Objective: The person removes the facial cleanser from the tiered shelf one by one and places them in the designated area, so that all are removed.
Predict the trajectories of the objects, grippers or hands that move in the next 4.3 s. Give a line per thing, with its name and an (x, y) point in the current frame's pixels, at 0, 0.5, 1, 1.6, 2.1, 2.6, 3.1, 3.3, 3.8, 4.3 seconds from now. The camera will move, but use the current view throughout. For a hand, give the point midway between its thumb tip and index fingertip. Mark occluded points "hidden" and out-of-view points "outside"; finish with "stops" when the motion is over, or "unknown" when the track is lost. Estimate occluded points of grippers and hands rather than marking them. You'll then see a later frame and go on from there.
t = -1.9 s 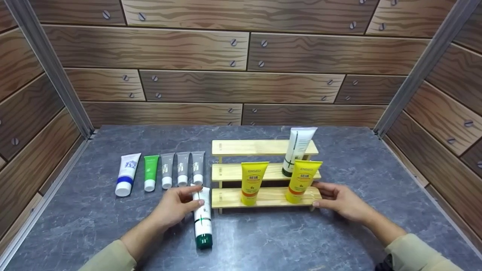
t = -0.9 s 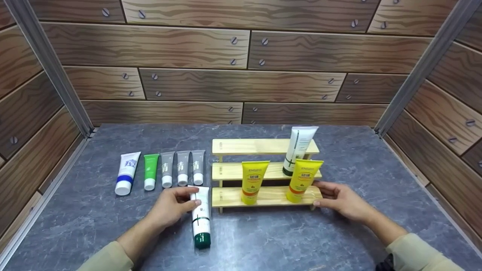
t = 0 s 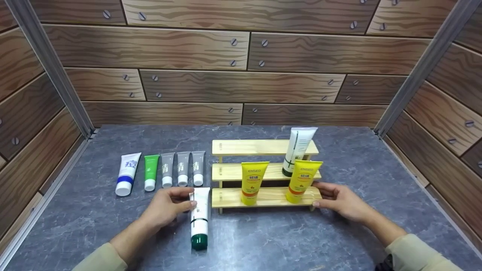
white tube with dark green cap: (296, 151) (296, 151) (296, 151) (296, 151) (296, 151) (296, 151) (296, 150) (292, 149) (278, 127) (233, 116)
left hand: (204, 199) (200, 185) (225, 158) (288, 142) (310, 145) (314, 148) (308, 145) (305, 141) (288, 118) (240, 104)

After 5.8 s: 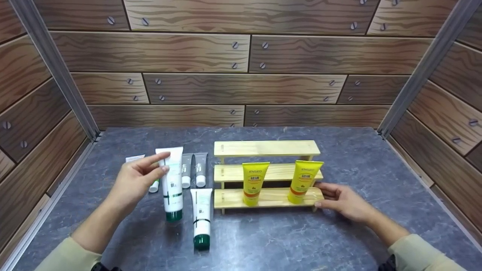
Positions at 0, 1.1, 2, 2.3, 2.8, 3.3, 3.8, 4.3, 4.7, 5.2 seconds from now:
white tube with dark green cap: (172, 184) (173, 215) (176, 219) (177, 219) (177, 218) (176, 218) (175, 217) (172, 218) (172, 218) (169, 211)
left hand: (178, 163) (181, 191) (186, 198) (188, 201) (189, 199) (188, 200) (185, 199) (182, 201) (177, 198) (196, 186)

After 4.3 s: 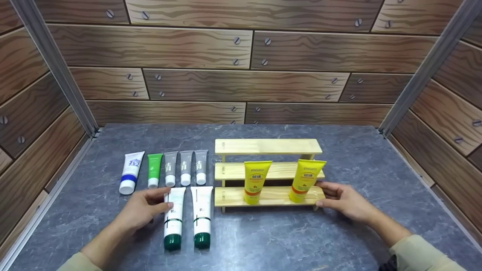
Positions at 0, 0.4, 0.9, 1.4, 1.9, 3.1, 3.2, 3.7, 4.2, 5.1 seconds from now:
yellow cleanser tube: (255, 181) (255, 181) (255, 181) (255, 181) (255, 181) (254, 181) (254, 181) (255, 182) (254, 187) (204, 173)
left hand: (182, 198) (177, 196) (197, 184) (238, 176) (260, 175) (270, 186) (269, 186) (268, 184) (265, 177) (213, 161)

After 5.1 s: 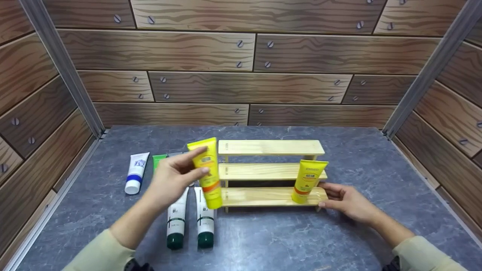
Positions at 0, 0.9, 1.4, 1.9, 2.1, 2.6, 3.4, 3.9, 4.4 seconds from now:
yellow cleanser tube: (208, 173) (159, 176) (149, 185) (144, 194) (143, 199) (142, 206) (145, 213) (147, 216) (147, 218)
left hand: (216, 162) (168, 160) (159, 167) (155, 174) (156, 179) (156, 187) (159, 194) (162, 197) (165, 200)

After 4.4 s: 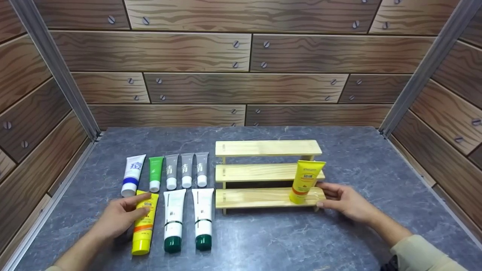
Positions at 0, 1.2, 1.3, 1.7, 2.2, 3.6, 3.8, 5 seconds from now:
left hand: (162, 202) (159, 204) (158, 205) (155, 206) (151, 197) (284, 174) (295, 176) (319, 182)

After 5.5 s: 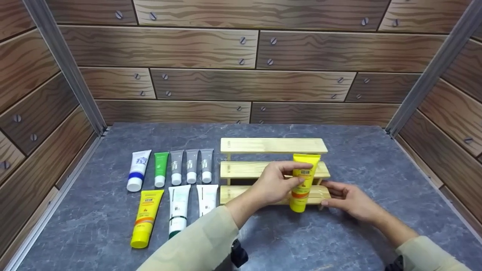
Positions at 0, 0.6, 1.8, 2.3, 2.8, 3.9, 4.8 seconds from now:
yellow cleanser tube: (303, 183) (259, 178) (151, 178) (131, 192) (121, 201) (117, 220) (118, 219)
left hand: (313, 175) (270, 169) (164, 164) (146, 173) (139, 185) (138, 203) (136, 202)

